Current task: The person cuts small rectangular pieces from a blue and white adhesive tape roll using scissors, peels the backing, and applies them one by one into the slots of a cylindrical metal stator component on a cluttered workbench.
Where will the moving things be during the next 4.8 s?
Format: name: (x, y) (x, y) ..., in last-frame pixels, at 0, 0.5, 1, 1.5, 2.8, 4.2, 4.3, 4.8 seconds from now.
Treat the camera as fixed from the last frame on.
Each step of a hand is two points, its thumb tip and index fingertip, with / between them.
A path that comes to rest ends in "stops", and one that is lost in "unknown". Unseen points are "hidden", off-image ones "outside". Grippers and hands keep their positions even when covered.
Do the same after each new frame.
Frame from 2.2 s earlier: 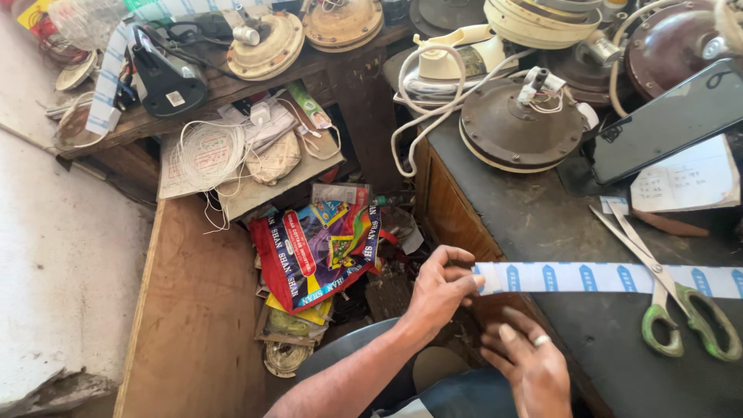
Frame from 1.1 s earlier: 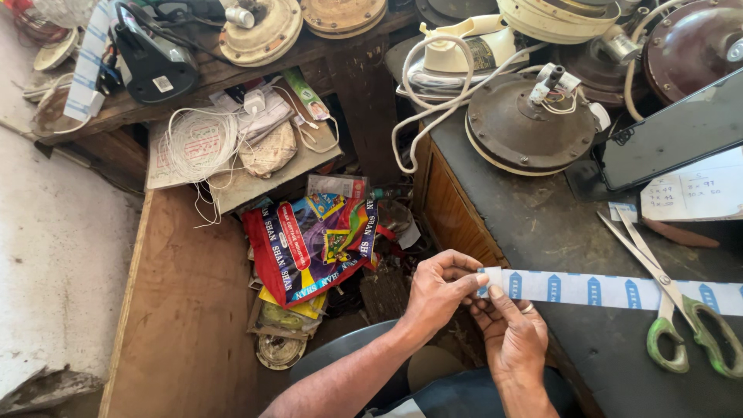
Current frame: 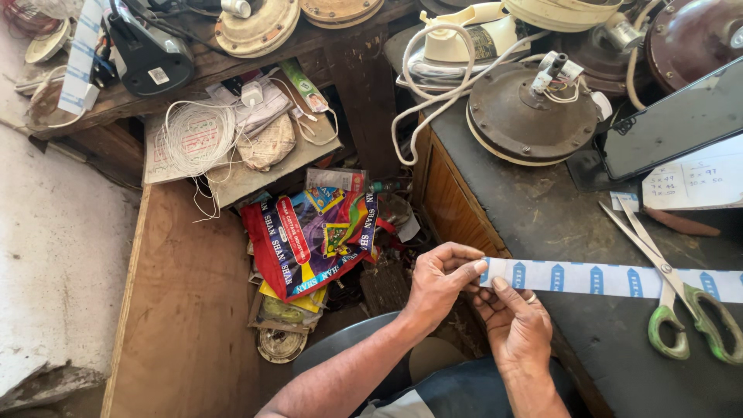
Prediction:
green-handled scissors: (671, 276) (671, 276) (671, 276) (671, 276) (671, 276) (671, 276) (655, 307) (649, 307)
long blue and white tape strip: (613, 280) (615, 284) (613, 284) (613, 285) (657, 294) (682, 294) (685, 292) (677, 286)
small blue and white tape piece: (492, 273) (494, 277) (493, 277) (493, 277) (477, 270) (470, 265) (468, 264) (464, 258)
left hand: (481, 263)/(482, 256) (482, 269)/(488, 259) (484, 270)/(489, 261) (483, 268)/(490, 258) (471, 269)/(468, 263) (462, 266)/(458, 258) (461, 265)/(458, 258) (457, 259)/(454, 252)
right hand: (501, 280)/(501, 276) (503, 284)/(500, 279) (501, 285)/(496, 282) (501, 285)/(498, 282) (475, 309)/(470, 301) (634, 358)/(669, 334) (632, 346)/(665, 323) (620, 331)/(655, 342)

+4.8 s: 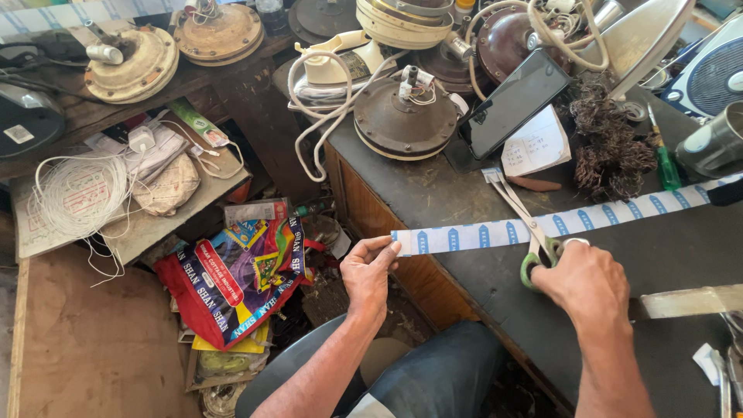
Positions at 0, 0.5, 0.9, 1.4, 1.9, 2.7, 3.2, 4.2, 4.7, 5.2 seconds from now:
green-handled scissors: (535, 232) (528, 274) (479, 326) (418, 303) (400, 290) (404, 292) (536, 247) (514, 251) stops
long blue and white tape strip: (569, 222) (552, 218) (535, 215) (528, 218) (524, 221) (529, 216) (561, 233) stops
small blue and white tape piece: (402, 243) (397, 239) (392, 235) (388, 232) (389, 233) (390, 233) (439, 264) (454, 342) (460, 344) (466, 322)
left hand: (395, 244)/(391, 239) (391, 240)/(386, 236) (387, 235)/(383, 232) (381, 232)/(377, 230) (380, 232)/(377, 230) (382, 238)/(378, 235) (424, 265)/(422, 253) (448, 344)/(448, 335) (450, 347)/(451, 339) (454, 329)/(460, 307)
right hand: (537, 269)/(564, 271) (529, 323)/(535, 294) (459, 387)/(464, 371) (412, 345)/(417, 350) (389, 324)/(394, 327) (391, 317)/(398, 323) (555, 283)/(571, 263) outside (650, 408)/(676, 415) outside

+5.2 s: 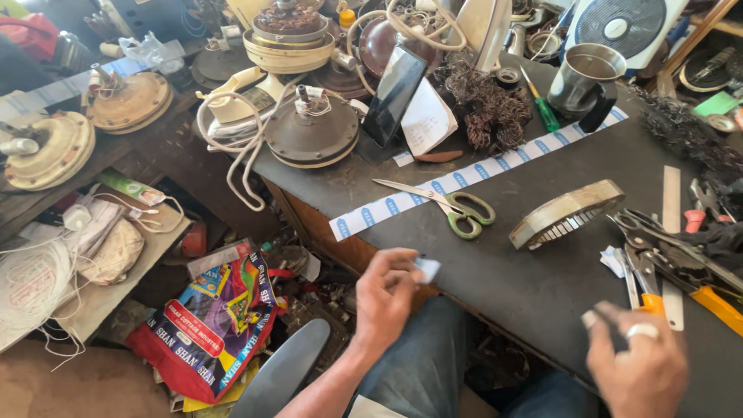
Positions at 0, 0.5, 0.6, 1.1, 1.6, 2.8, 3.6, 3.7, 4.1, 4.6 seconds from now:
small blue and white tape piece: (426, 269) (510, 323) (554, 308) (577, 282) hidden hidden (430, 181) stops
left hand: (415, 275)/(414, 256) (493, 322)/(495, 312) (480, 313)/(479, 302) (430, 340)/(435, 325) (427, 358)/(434, 338) (421, 368)/(424, 338) (409, 368)/(418, 341) (415, 375)/(423, 350) outside outside
right hand: (592, 314)/(605, 307) (532, 339)/(537, 331) (563, 326)/(566, 327) (580, 290)/(586, 292) (624, 252)/(632, 248) (443, 197)/(439, 195) (577, 264)/(587, 263) (579, 265)/(590, 264) (595, 277)/(607, 269) (601, 283)/(604, 276)

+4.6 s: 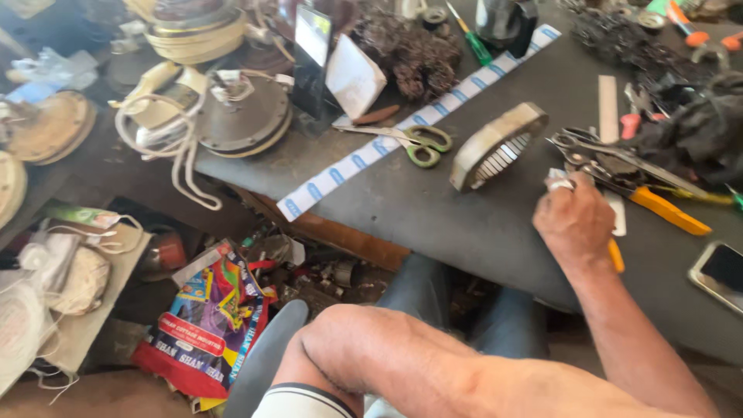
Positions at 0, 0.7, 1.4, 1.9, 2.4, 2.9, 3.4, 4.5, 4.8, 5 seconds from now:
small blue and white tape piece: hidden (520, 277) (518, 295) (527, 302) (518, 293) (520, 298) (513, 294) (518, 303) (501, 288) (506, 296)
left hand: (656, 399)/(705, 376) (513, 271)/(514, 259) (518, 295)/(517, 284) (510, 302)/(521, 296) (511, 296)/(508, 282) (511, 303)/(511, 294) (505, 300)/(505, 288) (509, 301)/(511, 274) (502, 287)/(502, 268) (505, 295)/(507, 277)
right hand: (556, 197)/(558, 190) (530, 299)/(535, 287) (536, 306)/(536, 300) (529, 306)/(532, 301) (532, 308)/(554, 278) (529, 307)/(560, 282) (525, 300)/(561, 273) (522, 312)/(528, 302) (517, 306)/(518, 299) (527, 310)/(524, 303)

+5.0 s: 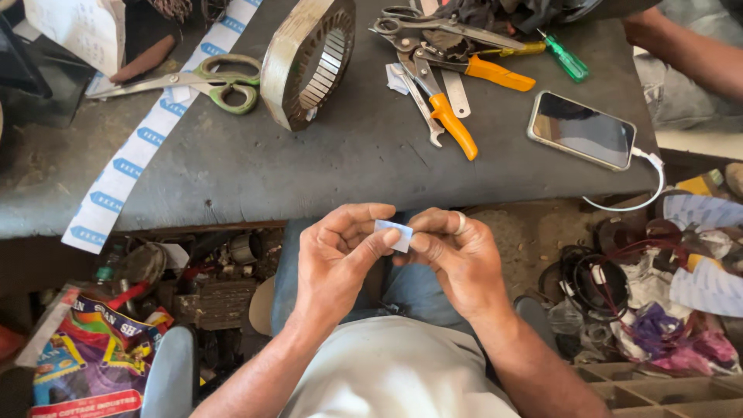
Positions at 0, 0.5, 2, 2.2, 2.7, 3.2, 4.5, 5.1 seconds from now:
small blue and white tape piece: (394, 235) (419, 237) (412, 229) (409, 231) (387, 208) (396, 142) (376, 132) (376, 132)
left hand: (391, 236)/(389, 213) (400, 241)/(404, 233) (397, 234)/(394, 223) (396, 233)/(391, 227) (380, 210)/(375, 200) (373, 208)/(348, 179) (366, 171)/(363, 167) (357, 176)/(354, 171)
right hand: (418, 238)/(413, 232) (416, 241)/(416, 233) (420, 231)/(444, 197) (417, 227)/(441, 207) (405, 224)/(422, 196) (412, 149)/(414, 132) (395, 75)/(402, 60) (391, 98)/(395, 86)

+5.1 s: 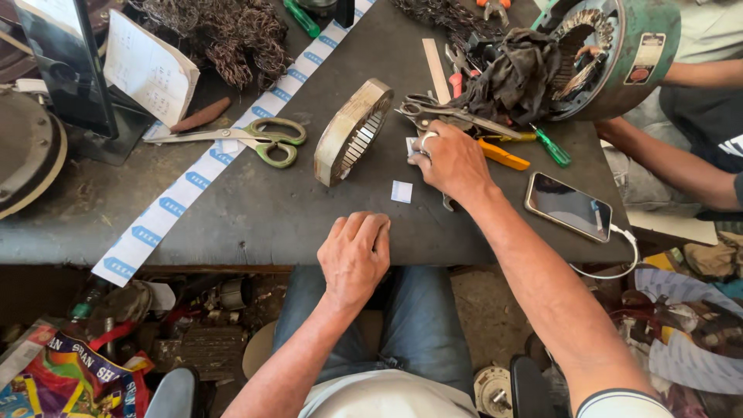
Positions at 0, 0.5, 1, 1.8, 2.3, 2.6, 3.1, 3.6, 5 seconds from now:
small blue and white tape piece: hidden hidden hidden (420, 165) (414, 255) (417, 260) (427, 277) (452, 278) (438, 269)
left hand: (386, 224)/(385, 219) (385, 223)/(386, 219) (385, 224)/(385, 220) (386, 226)/(385, 221) (406, 258)/(407, 239) (410, 262)/(409, 255) (424, 279)/(418, 270) (437, 287)/(439, 271) (430, 274)/(425, 266)
right hand: (413, 161)/(417, 152) (416, 162)/(414, 156) (430, 167)/(409, 159) (418, 179)/(418, 159) (430, 269)/(424, 268) (437, 262)/(434, 248) (445, 284)/(441, 278) (463, 276)/(458, 265) (448, 272)/(472, 241)

